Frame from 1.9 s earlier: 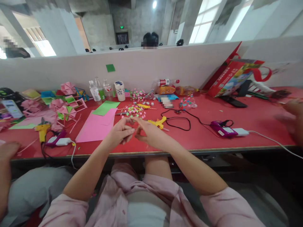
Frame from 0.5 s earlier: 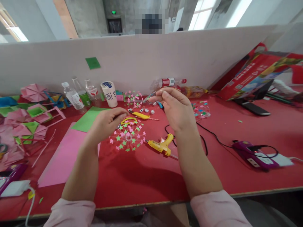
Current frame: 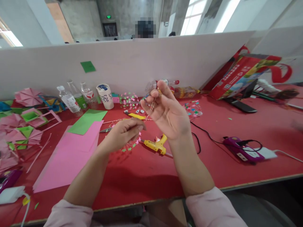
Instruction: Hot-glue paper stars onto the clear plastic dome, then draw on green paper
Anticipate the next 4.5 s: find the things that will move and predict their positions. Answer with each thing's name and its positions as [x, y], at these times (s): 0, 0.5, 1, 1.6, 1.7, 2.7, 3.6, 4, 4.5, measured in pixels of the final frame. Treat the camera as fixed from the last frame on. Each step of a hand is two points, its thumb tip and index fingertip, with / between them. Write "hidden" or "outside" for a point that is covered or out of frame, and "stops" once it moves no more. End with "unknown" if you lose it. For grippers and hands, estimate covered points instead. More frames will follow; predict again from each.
wire string light with white battery box: [151, 110] [145, 115] [139, 113] [136, 112] [136, 113] [139, 115] [133, 113] [119, 154] [130, 116]
left hand: [142, 127]/[144, 131] [138, 126]/[139, 130] [129, 125]/[129, 130] [121, 123]/[124, 128] [127, 129]/[131, 133] [142, 124]/[148, 125] [139, 120]/[141, 126] [133, 117]/[133, 131] [130, 118]/[129, 128]
right hand: [160, 90]/[152, 86] [158, 88]/[151, 97] [152, 91]/[146, 102] [150, 95]/[149, 94] [148, 98]/[150, 98] [137, 114]/[134, 118] [134, 108]/[128, 109] [135, 113]/[128, 113] [135, 120]/[128, 120]

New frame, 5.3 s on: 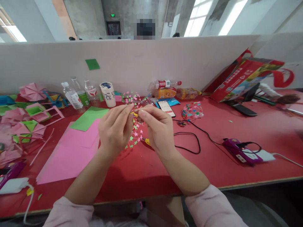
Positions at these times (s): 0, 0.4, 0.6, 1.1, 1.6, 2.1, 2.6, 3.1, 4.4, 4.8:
wire string light with white battery box: [135, 111] [133, 111] [130, 112] [132, 141] [129, 150] [133, 116] [134, 114] [129, 112] [131, 130] [128, 131]
left hand: [132, 116]/[138, 109] [130, 115]/[134, 116] [128, 117]/[132, 119] [127, 109]/[135, 116] [138, 120]/[129, 137] [134, 115]/[128, 130] [134, 114]/[135, 123] [124, 110]/[132, 111] [139, 112]/[143, 122] [136, 113]/[137, 124]
right hand: [138, 111]/[136, 114] [136, 112]/[132, 112] [133, 112]/[126, 113] [133, 117]/[125, 110] [134, 121]/[135, 122] [139, 112]/[132, 111] [141, 113]/[136, 117] [134, 112]/[131, 115] [137, 108]/[138, 112] [136, 110]/[136, 113]

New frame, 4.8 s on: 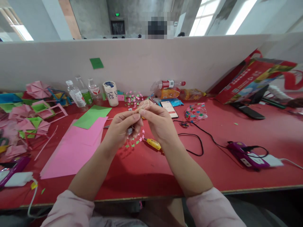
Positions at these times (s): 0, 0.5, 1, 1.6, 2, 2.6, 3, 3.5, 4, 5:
wire string light with white battery box: [130, 131] [138, 118] [141, 117] [140, 116] [134, 126] [128, 126] [130, 127] [118, 118] [130, 127] [144, 128]
left hand: [139, 113]/[139, 124] [138, 116]/[133, 128] [140, 112]/[145, 119] [138, 115]/[139, 126] [140, 114]/[137, 127] [137, 114]/[131, 126] [140, 115]/[137, 129] [116, 108]/[123, 112] [117, 128]/[121, 120] unknown
right hand: [139, 109]/[139, 112] [140, 114]/[138, 118] [142, 108]/[144, 111] [140, 110]/[143, 111] [138, 110]/[142, 112] [136, 110]/[133, 114] [136, 109]/[133, 116] [128, 116]/[129, 112] [131, 125]/[131, 123] [145, 126]/[145, 127]

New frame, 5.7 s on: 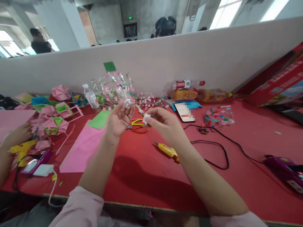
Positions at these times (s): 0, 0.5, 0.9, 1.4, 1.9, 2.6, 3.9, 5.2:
clear plastic dome with pink and green stars: [116, 91] [119, 93] [122, 94] [128, 94] [129, 94] [127, 96] [130, 96] [130, 94]
wire string light with white battery box: [146, 119] [145, 118] [147, 116] [147, 112] [145, 113] [144, 113] [147, 114] [146, 115]
left hand: [123, 102]/[126, 99] [124, 102]/[130, 98] [129, 104]/[133, 101] [141, 108]/[140, 106] [137, 106]/[144, 107] [138, 110]/[140, 110] [137, 110]/[142, 109] [138, 112]/[143, 107]
right hand: [144, 116]/[146, 115] [142, 117]/[144, 117] [145, 116]/[147, 116] [147, 116]/[150, 112] [146, 118]/[145, 115] [148, 115]/[147, 114] [148, 118]/[150, 114] [150, 120]/[147, 118]

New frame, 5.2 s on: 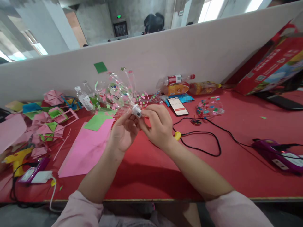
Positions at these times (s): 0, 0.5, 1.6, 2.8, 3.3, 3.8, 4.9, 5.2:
clear plastic dome with pink and green stars: [119, 93] [123, 93] [125, 92] [108, 115] [119, 119] stops
wire string light with white battery box: [138, 112] [136, 112] [135, 112] [120, 128] [128, 135] [129, 136] stops
yellow hot glue gun: [177, 136] [177, 136] [177, 136] [149, 137] [153, 153] stops
left hand: [130, 110]/[134, 105] [131, 110]/[134, 107] [131, 111]/[133, 108] [116, 126]/[118, 125] [124, 131]/[126, 131] [125, 132]/[127, 129] stops
right hand: [141, 116]/[139, 114] [139, 117]/[137, 115] [140, 117]/[139, 116] [146, 140]/[147, 136] [150, 148]/[146, 146] [149, 154]/[149, 150] [153, 147]/[155, 153] [153, 146]/[155, 153]

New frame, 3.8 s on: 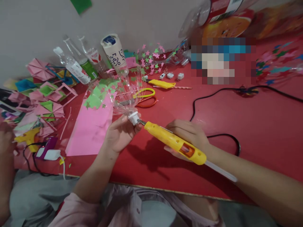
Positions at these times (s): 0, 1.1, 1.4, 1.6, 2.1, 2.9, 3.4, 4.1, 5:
clear plastic dome with pink and green stars: [119, 93] [121, 92] [121, 92] [120, 92] [109, 90] [97, 93] [98, 103] [98, 98] [98, 102]
wire string light with white battery box: [134, 118] [135, 118] [135, 118] [135, 118] [130, 115] [126, 111] [130, 113] [130, 113] [129, 116]
yellow hot glue gun: [174, 143] [172, 147] [172, 146] [172, 146] [178, 130] [154, 133] stops
left hand: [129, 113]/[132, 108] [130, 114]/[134, 107] [130, 114]/[133, 108] [130, 115]/[132, 110] [124, 109]/[126, 108] [121, 110]/[120, 107] [125, 116]/[123, 106] [125, 114]/[123, 107] [121, 115]/[125, 109]
right hand: [164, 146]/[165, 139] [172, 136]/[174, 144] [172, 136]/[173, 142] [172, 135]/[174, 142] [174, 125]/[169, 124] [135, 120]/[138, 111] [134, 118]/[138, 114] [129, 116]/[137, 114] [128, 118]/[138, 117]

